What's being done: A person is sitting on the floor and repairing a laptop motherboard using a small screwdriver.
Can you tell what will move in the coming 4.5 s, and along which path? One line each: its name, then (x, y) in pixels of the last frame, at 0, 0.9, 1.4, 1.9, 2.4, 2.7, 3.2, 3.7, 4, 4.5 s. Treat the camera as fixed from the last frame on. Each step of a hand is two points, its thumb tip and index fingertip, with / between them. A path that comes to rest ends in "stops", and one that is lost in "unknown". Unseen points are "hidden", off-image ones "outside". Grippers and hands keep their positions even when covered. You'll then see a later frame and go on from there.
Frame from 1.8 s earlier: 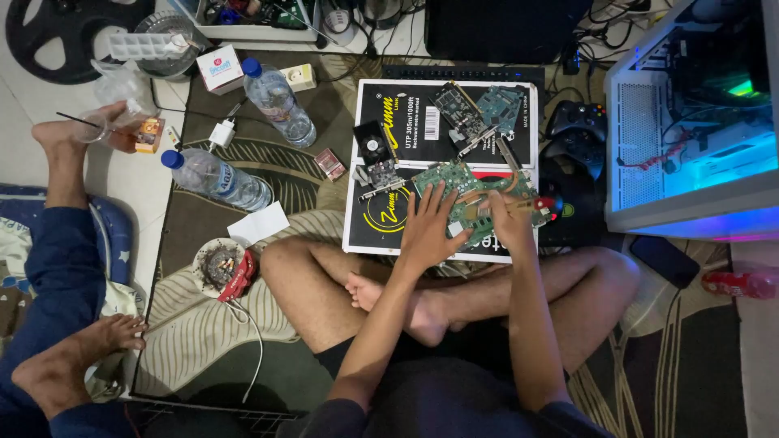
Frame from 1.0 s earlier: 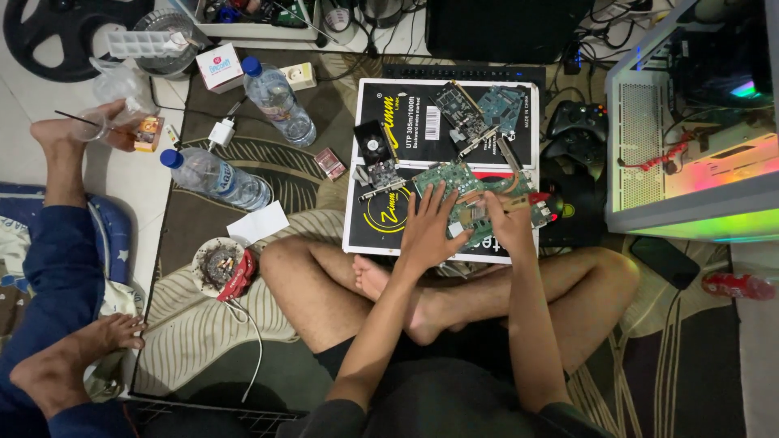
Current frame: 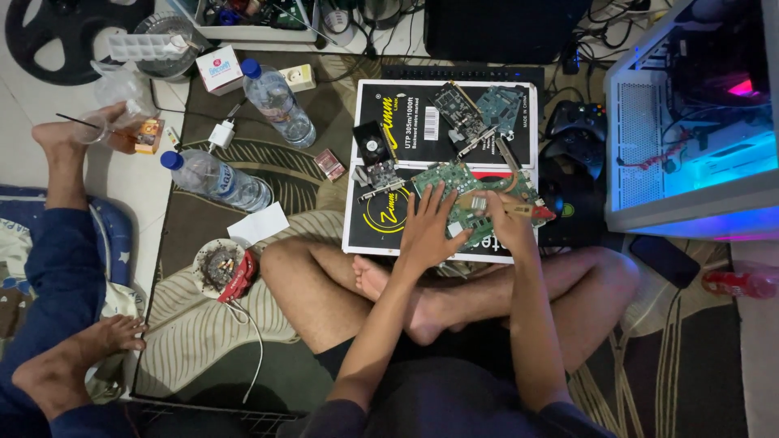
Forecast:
small wooden brush with red-tipped handle: (519, 209) (512, 205) (514, 208) (515, 204) (514, 203) (512, 199) (503, 197) (497, 194) (494, 189) (484, 190)
right hand: (490, 191)/(473, 193) (485, 191)/(473, 209) (489, 191)/(475, 201) (486, 194)/(476, 206) (485, 195)/(477, 210) (480, 192)/(472, 202) (472, 188)/(464, 200) (473, 176)/(466, 184) (472, 182)/(463, 184) (455, 184)/(454, 197)

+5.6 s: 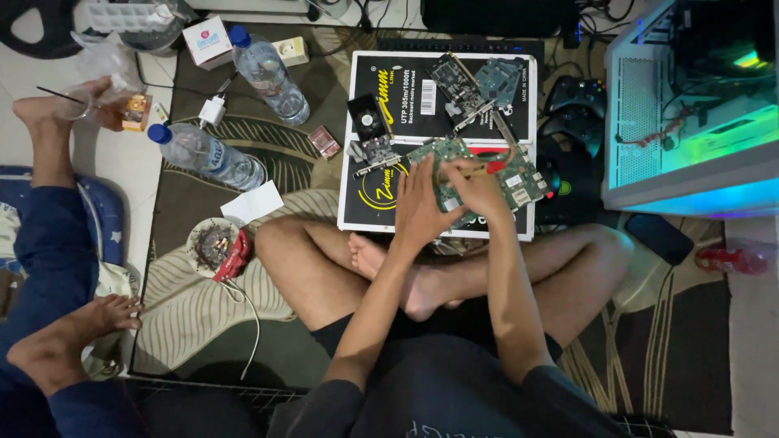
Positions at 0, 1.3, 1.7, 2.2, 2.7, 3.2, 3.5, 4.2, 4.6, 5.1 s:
left hand: (468, 208)/(431, 154) (457, 201)/(432, 159) (460, 201)/(434, 160) (462, 202)/(437, 165) (461, 201)/(438, 167) (464, 200)/(438, 168) (464, 201)/(438, 167) (462, 201)/(439, 170) (460, 202)/(433, 161) (460, 204)/(431, 163)
right hand: (443, 167)/(443, 171) (451, 161)/(447, 157) (442, 163)/(442, 168) (448, 164)/(445, 173) (449, 162)/(446, 173) (456, 156)/(450, 169) (454, 156)/(449, 169) (454, 160)/(451, 165) (450, 157)/(445, 154) (448, 157)/(443, 155)

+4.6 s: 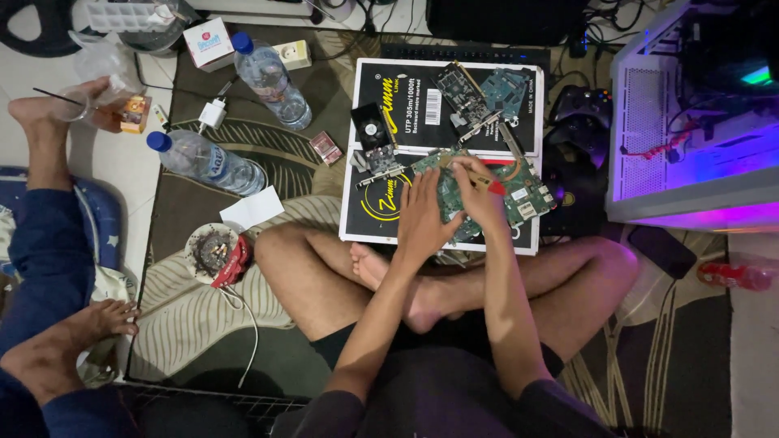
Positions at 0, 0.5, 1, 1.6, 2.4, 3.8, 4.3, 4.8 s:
right hand: (455, 165)/(449, 162) (452, 166)/(447, 164) (440, 170)/(437, 169) (446, 168)/(440, 166) (445, 167)/(440, 168) (449, 169)/(440, 170) stops

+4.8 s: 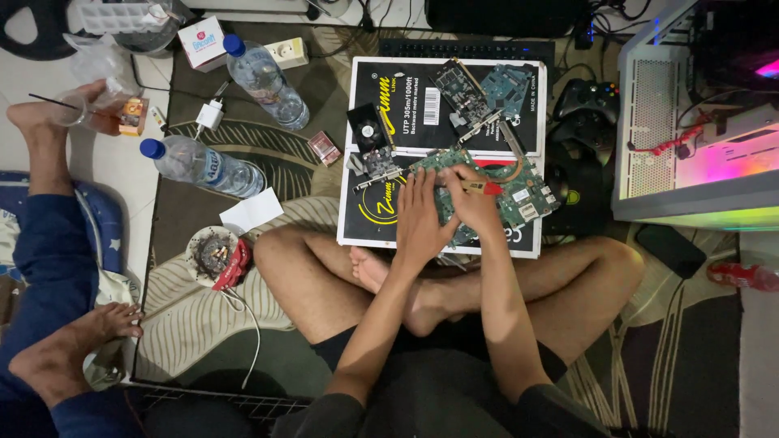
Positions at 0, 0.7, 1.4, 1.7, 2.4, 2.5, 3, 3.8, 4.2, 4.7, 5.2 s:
small wooden brush with red-tipped handle: (471, 186) (470, 186) (474, 185) (474, 186) (475, 186) (472, 186) (476, 177) (479, 165) (487, 163) (483, 164) (480, 168)
right hand: (448, 170)/(440, 178) (448, 168)/(438, 172) (448, 166)/(442, 177) (451, 166)/(442, 174) (450, 166)/(440, 177) (449, 166)/(439, 176) (457, 159)/(452, 161) (451, 160)/(447, 152) (456, 160)/(451, 161) (459, 158)/(456, 168) (459, 160)/(453, 167)

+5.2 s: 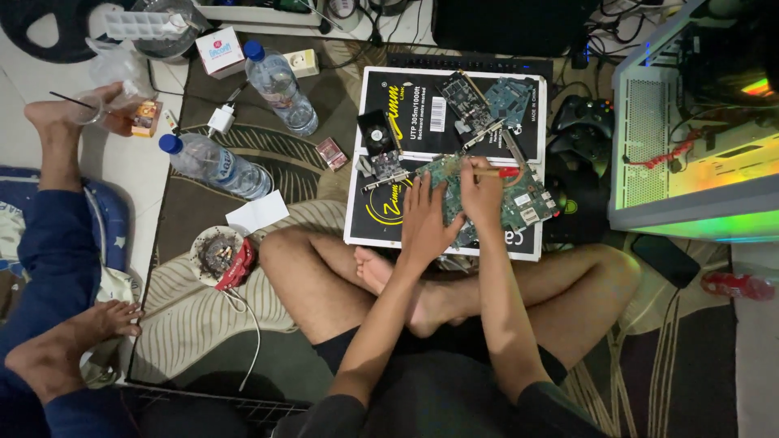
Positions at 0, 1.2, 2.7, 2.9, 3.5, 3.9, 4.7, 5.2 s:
small wooden brush with red-tipped handle: (484, 172) (483, 176) (486, 178) (493, 176) (498, 183) (498, 181) (501, 176) (504, 183)
right hand: (465, 163)/(459, 170) (456, 163)/(454, 168) (462, 160)/(458, 172) (468, 161)/(463, 182) (474, 165)/(468, 181) (478, 163)/(467, 178) (483, 164)/(472, 190) (488, 160)/(470, 183)

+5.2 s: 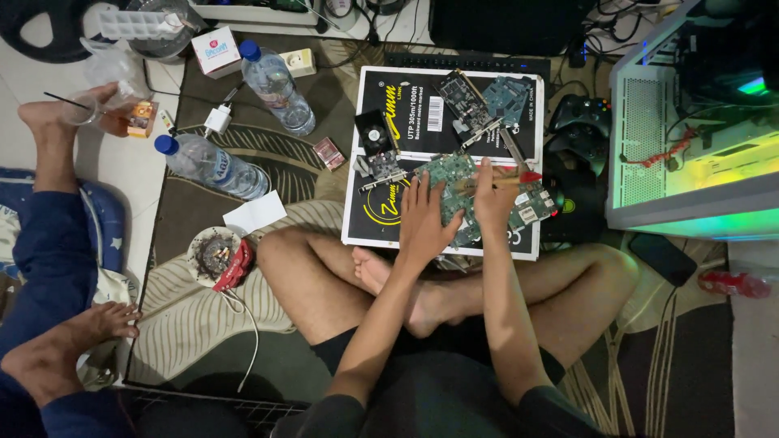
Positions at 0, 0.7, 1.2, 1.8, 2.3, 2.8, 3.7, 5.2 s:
small wooden brush with red-tipped handle: (505, 181) (490, 183) (489, 181) (489, 178) (484, 185) (483, 187) (512, 201) (518, 215)
left hand: (462, 210)/(442, 183) (463, 210)/(443, 183) (462, 211)/(442, 183) (461, 212)/(442, 184) (461, 212)/(441, 183) (460, 212)/(439, 182) (472, 229)/(437, 180) (472, 232)/(441, 182)
right hand: (489, 158)/(471, 181) (463, 171)/(458, 182) (464, 172)/(458, 188) (460, 171)/(456, 184) (453, 178)/(453, 193) (458, 175)/(455, 187) (488, 188)/(483, 185) (486, 199)/(483, 212)

